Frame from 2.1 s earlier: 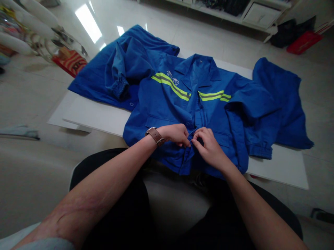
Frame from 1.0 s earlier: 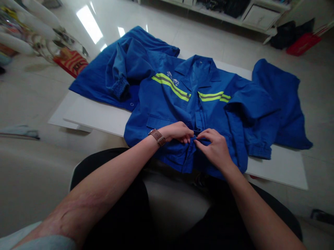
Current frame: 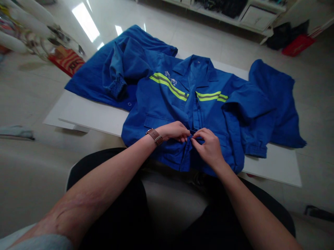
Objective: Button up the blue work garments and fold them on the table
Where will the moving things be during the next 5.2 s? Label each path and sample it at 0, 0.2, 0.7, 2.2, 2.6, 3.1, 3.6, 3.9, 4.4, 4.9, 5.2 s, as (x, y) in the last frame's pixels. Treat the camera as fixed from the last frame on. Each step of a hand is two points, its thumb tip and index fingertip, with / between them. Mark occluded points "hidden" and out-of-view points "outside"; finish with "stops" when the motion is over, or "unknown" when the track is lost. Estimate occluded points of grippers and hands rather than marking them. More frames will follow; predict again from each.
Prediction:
left hand: (190, 135)/(188, 138) (190, 136)/(188, 139) (188, 143)/(185, 142) (182, 145)/(182, 143) (186, 145)/(184, 143) (186, 146)/(183, 144) (187, 145)/(183, 143) (190, 143)/(185, 141) (192, 133)/(189, 138) (192, 130)/(188, 136) (192, 130)/(188, 136)

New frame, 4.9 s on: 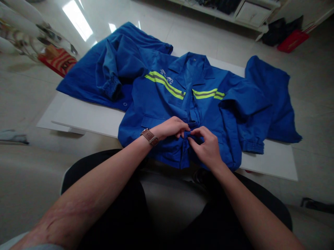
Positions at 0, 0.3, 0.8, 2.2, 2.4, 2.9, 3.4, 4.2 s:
left hand: (189, 129)/(186, 135) (189, 128)/(186, 135) (188, 145)/(180, 148) (177, 126)/(177, 120) (175, 118)/(173, 119) (183, 125)/(184, 123) (185, 124)/(187, 125) (193, 122)/(191, 123)
right hand: (191, 137)/(191, 136) (192, 137)/(190, 136) (198, 135)/(195, 127) (195, 127)/(189, 128) (201, 126)/(196, 129) (208, 126)/(201, 127) (205, 128)/(199, 129) (195, 123)/(194, 120)

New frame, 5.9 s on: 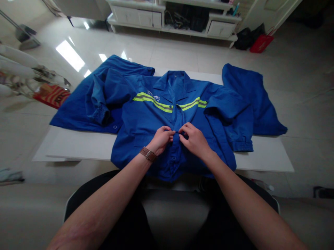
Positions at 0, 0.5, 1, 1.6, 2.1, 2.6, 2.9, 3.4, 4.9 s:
left hand: (176, 132)/(171, 130) (176, 132)/(171, 130) (178, 136)/(174, 128) (170, 136)/(172, 135) (169, 124)/(168, 122) (165, 121)/(167, 122) (166, 118)/(167, 118) (168, 118)/(169, 118) (179, 117)/(180, 115)
right hand: (180, 135)/(178, 135) (180, 136)/(179, 139) (179, 135)/(175, 134) (180, 140)/(173, 134) (178, 136)/(175, 130) (170, 129)/(171, 128) (176, 122)/(176, 120) (194, 117)/(193, 119) (184, 113)/(185, 113)

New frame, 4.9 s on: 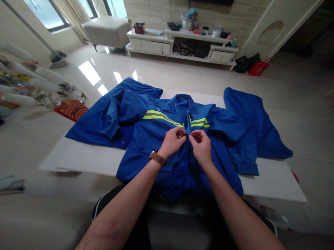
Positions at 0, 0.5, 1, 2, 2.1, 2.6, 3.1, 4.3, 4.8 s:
left hand: (185, 137)/(186, 135) (185, 133)/(185, 135) (184, 133)/(182, 133) (184, 134)/(181, 131) (184, 134)/(181, 131) (183, 135)/(180, 131) (182, 135)/(177, 133) (183, 134)/(180, 136) (185, 133)/(183, 135)
right hand: (190, 135)/(191, 134) (189, 139)/(187, 130) (188, 140)/(183, 133) (188, 141)/(185, 134) (188, 141)/(185, 133) (187, 140)/(183, 133) (185, 140)/(183, 137) (186, 141)/(182, 135) (186, 141)/(182, 132)

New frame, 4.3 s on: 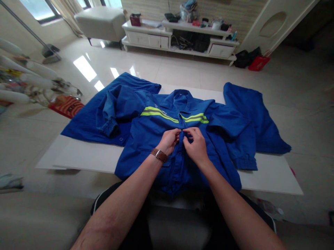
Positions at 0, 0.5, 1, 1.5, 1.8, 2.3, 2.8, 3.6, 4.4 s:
left hand: (182, 130)/(179, 132) (184, 129)/(182, 131) (182, 131)/(181, 132) (181, 133)/(180, 134) (181, 131)/(183, 133) (177, 135)/(176, 139) (174, 126)/(175, 126) (178, 121)/(178, 122) (183, 117)/(184, 119)
right hand: (185, 137)/(181, 131) (185, 138)/(181, 128) (187, 140)/(181, 126) (187, 141)/(181, 133) (189, 141)/(182, 132) (187, 144)/(180, 135) (181, 134)/(182, 133) (188, 125)/(186, 128) (189, 120)/(188, 118)

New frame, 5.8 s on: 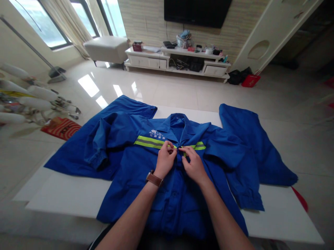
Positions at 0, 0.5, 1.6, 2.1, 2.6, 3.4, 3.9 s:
left hand: (178, 150)/(173, 149) (178, 147)/(171, 149) (179, 151)/(174, 145) (178, 149)/(170, 142) (178, 149)/(173, 142) (177, 147)/(171, 147) (175, 154)/(175, 150)
right hand: (183, 157)/(177, 149) (184, 157)/(176, 148) (183, 154)/(179, 147) (183, 153)/(177, 148) (185, 155)/(176, 148) (185, 156)/(176, 148) (190, 136)/(188, 136)

